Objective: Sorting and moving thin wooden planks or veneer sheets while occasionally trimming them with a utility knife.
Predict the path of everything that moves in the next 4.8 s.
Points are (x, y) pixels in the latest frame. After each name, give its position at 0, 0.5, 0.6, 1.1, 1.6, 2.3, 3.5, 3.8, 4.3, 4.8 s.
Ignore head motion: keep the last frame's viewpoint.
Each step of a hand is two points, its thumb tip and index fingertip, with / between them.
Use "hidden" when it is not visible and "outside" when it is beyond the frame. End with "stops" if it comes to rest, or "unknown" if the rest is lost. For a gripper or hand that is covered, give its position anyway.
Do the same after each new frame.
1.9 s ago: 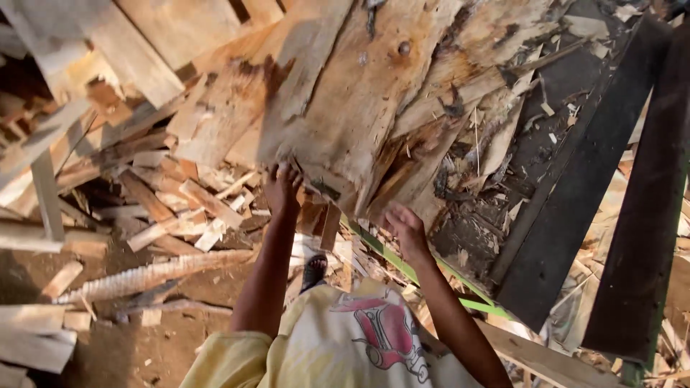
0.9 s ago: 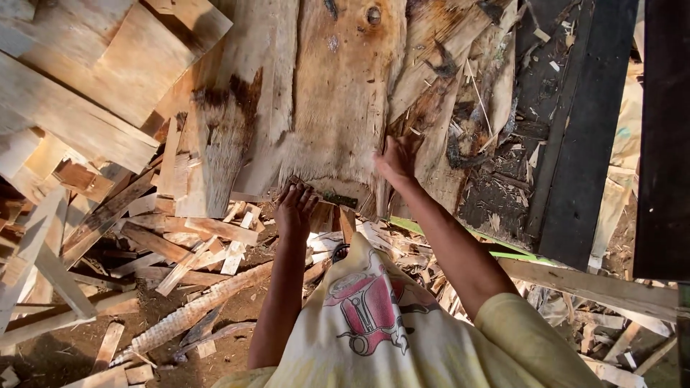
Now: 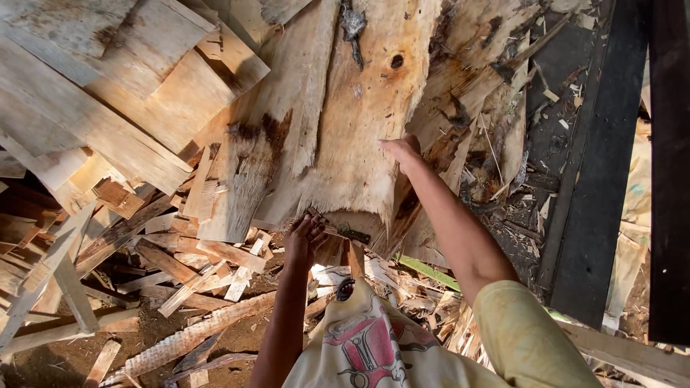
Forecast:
wide veneer sheet with a dark knot: (361, 119) (403, 133) (420, 140) (453, 180) (418, 142) (495, 168) (492, 205) (494, 214) (518, 216) (529, 219)
short veneer piece with jagged dark-stained end: (239, 181) (288, 234) (303, 236) (316, 252) (326, 247) stops
long narrow veneer strip: (305, 86) (332, 112) (347, 120) (384, 151) (376, 147) hidden hidden hidden hidden hidden
small grey veneer offcut: (282, 9) (315, 20) (322, 24) (345, 87) (345, 87) hidden hidden hidden hidden hidden
left hand: (307, 218)/(310, 213) (342, 268)/(350, 274) (351, 280)/(357, 279) (410, 282)/(392, 238) (380, 269)/(371, 242) (394, 294)/(390, 260) (378, 273)/(389, 267) (387, 272)/(399, 260) (421, 266)/(421, 249) (440, 254)/(446, 253)
right hand: (381, 142)/(395, 138) (437, 156)/(451, 157) (458, 168)/(475, 171) (480, 212)/(480, 211) (428, 134)/(439, 132) (546, 234)/(549, 223) (547, 353)/(549, 354) (545, 369)/(548, 368) (580, 377)/(571, 364) (593, 379)/(592, 367)

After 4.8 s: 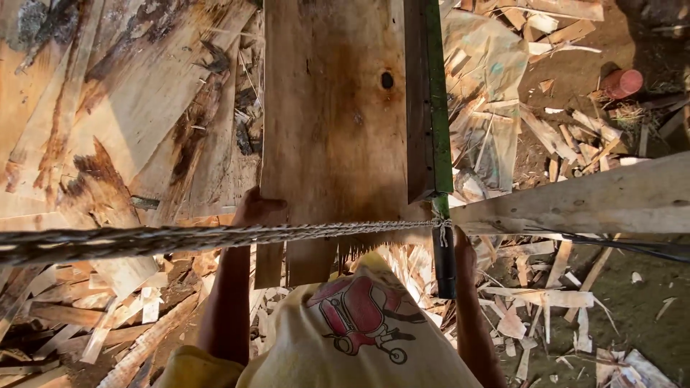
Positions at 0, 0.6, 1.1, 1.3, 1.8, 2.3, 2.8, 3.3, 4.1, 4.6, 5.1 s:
wide veneer sheet with a dark knot: (340, 124) (352, 107) (352, 94) (347, 95) (341, 96) (335, 90) (331, 95) (331, 100) (331, 106) (326, 92) (268, 52)
long green cutter blade lever with black handle: (427, 102) (429, 98) (424, 90) (416, 96) (412, 98) (428, 98) (427, 99) (442, 112) (437, 120) (439, 96) (438, 88)
left hand: (264, 188)/(276, 186) (296, 170)/(297, 159) (302, 138)/(302, 128) (310, 127)/(304, 110) (301, 137)/(299, 123) (298, 149)/(297, 140) (288, 144)/(290, 140) (282, 157)/(283, 150) (268, 158)/(282, 153) (275, 145)/(272, 136) (218, 105)/(215, 87)
right hand: (455, 237)/(456, 228) (436, 245)/(446, 237) (433, 236)/(443, 231) (412, 242)/(424, 231) (409, 248)/(421, 237) (424, 244)/(436, 237) (426, 241)/(436, 239) (438, 229)/(445, 223) (437, 233)/(444, 229) (436, 237)/(443, 237) (435, 241)/(443, 240)

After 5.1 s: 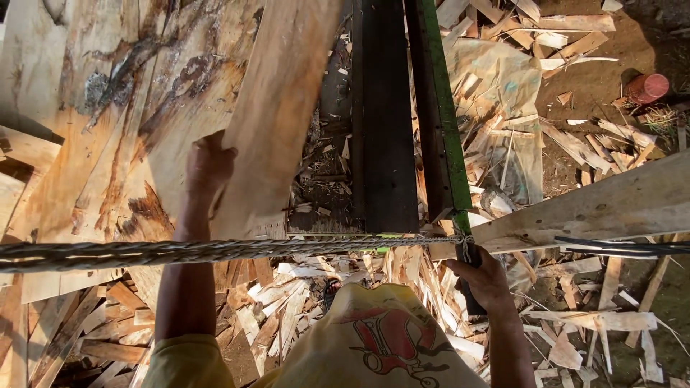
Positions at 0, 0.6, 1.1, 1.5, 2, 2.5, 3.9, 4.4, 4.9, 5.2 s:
wide veneer sheet with a dark knot: (275, 97) (334, 79) (263, 121) (310, 130) (311, 135) (318, 134) (295, 122) (314, 104) (333, 139) (330, 140)
long green cutter blade lever with black handle: (437, 113) (436, 114) (440, 114) (425, 113) (419, 109) (428, 121) (413, 108) stops
left hand: (233, 148)/(230, 133) (231, 188)/(240, 173) (174, 188)/(176, 183) (280, 223)/(287, 225) (286, 226)/(291, 226) (293, 224)/(297, 221) (268, 204)/(269, 189) (374, 172)/(364, 165) (319, 274)/(317, 272) (317, 295)/(314, 289)
right hand: (450, 262)/(458, 260) (451, 264)/(458, 261) (453, 267)/(461, 263) (449, 262)/(463, 255) (450, 259)/(463, 254) (449, 256)/(457, 256) (322, 239)/(329, 203) (366, 199)/(347, 173) (402, 264)/(401, 244) (397, 258)/(394, 247)

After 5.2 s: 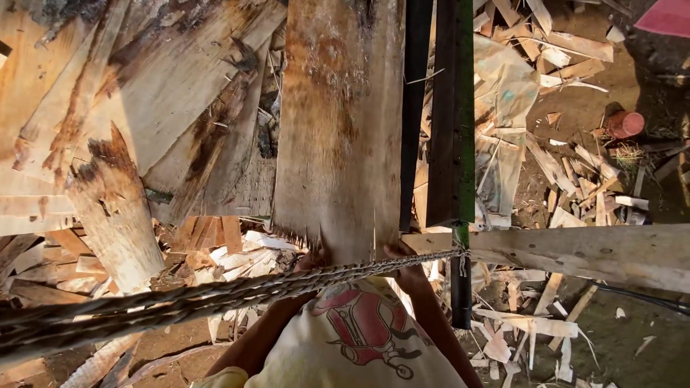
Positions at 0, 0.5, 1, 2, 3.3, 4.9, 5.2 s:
wide veneer sheet with a dark knot: (340, 119) (339, 122) (339, 127) (343, 124) (353, 133) (355, 109) (360, 121)
long green cutter blade lever with black handle: (453, 113) (453, 113) (453, 113) (441, 108) (431, 114) (469, 149) (469, 149)
left hand: (297, 277)/(295, 270) (310, 270)/(307, 258) (322, 270)/(318, 254) (328, 265)/(338, 255) (336, 280)/(345, 266) (315, 187)/(327, 189) (294, 159)/(290, 156)
right hand: (386, 254)/(384, 242) (381, 261)/(382, 246) (414, 257)/(409, 248) (442, 282)/(453, 277) (421, 275)/(430, 273) (450, 253)/(443, 258) (398, 252)/(400, 244)

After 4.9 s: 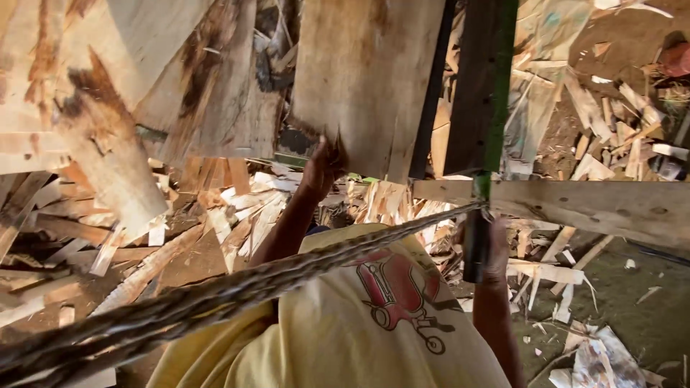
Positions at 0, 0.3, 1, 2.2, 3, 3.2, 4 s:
wide veneer sheet with a dark knot: (367, 54) (372, 69) (375, 85) (326, 48) (263, 67) (252, 80) (274, 85)
left hand: (321, 146)/(334, 149) (299, 115)/(295, 111) (319, 133)/(325, 129) (350, 82)/(315, 50) (271, 127)/(270, 131) (273, 147)/(273, 149) (298, 137)/(296, 133)
right hand: (466, 221)/(457, 225) (410, 216)/(413, 207) (415, 214)/(434, 192) (400, 216)/(391, 208) (423, 223)/(414, 215) (429, 225)/(427, 218) (460, 237)/(451, 227)

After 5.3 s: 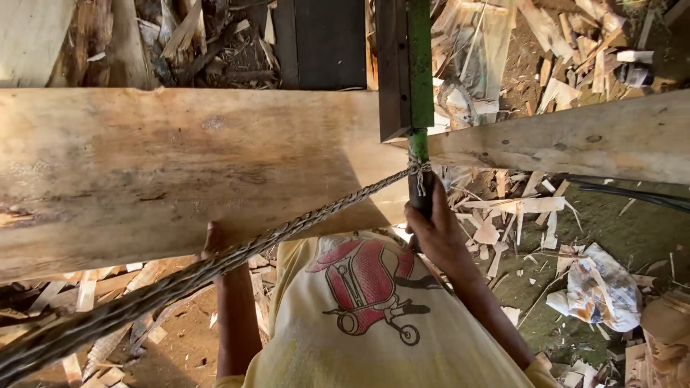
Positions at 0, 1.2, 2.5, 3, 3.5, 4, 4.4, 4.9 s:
wide veneer sheet with a dark knot: (183, 172) (190, 178) (188, 179) (194, 191) (182, 190) (183, 186) (169, 171) (177, 171)
long green cutter blade lever with black handle: (405, 65) (400, 102) (424, 83) (417, 76) (417, 76) (417, 76) (417, 76) (403, 81)
left hand: (219, 204)/(224, 200) (210, 235)/(218, 240) (225, 236)/(227, 225) (219, 244)/(222, 240) (215, 245)/(218, 238) (213, 241)/(213, 234) (186, 235)/(194, 228) (199, 230)/(199, 229)
right hand: (408, 208)/(418, 177) (405, 196)/(420, 186) (425, 203)/(432, 206) (411, 152)/(411, 140) (378, 139)/(388, 138) (395, 164)/(401, 148) (438, 177)/(423, 175) (399, 204)/(415, 187)

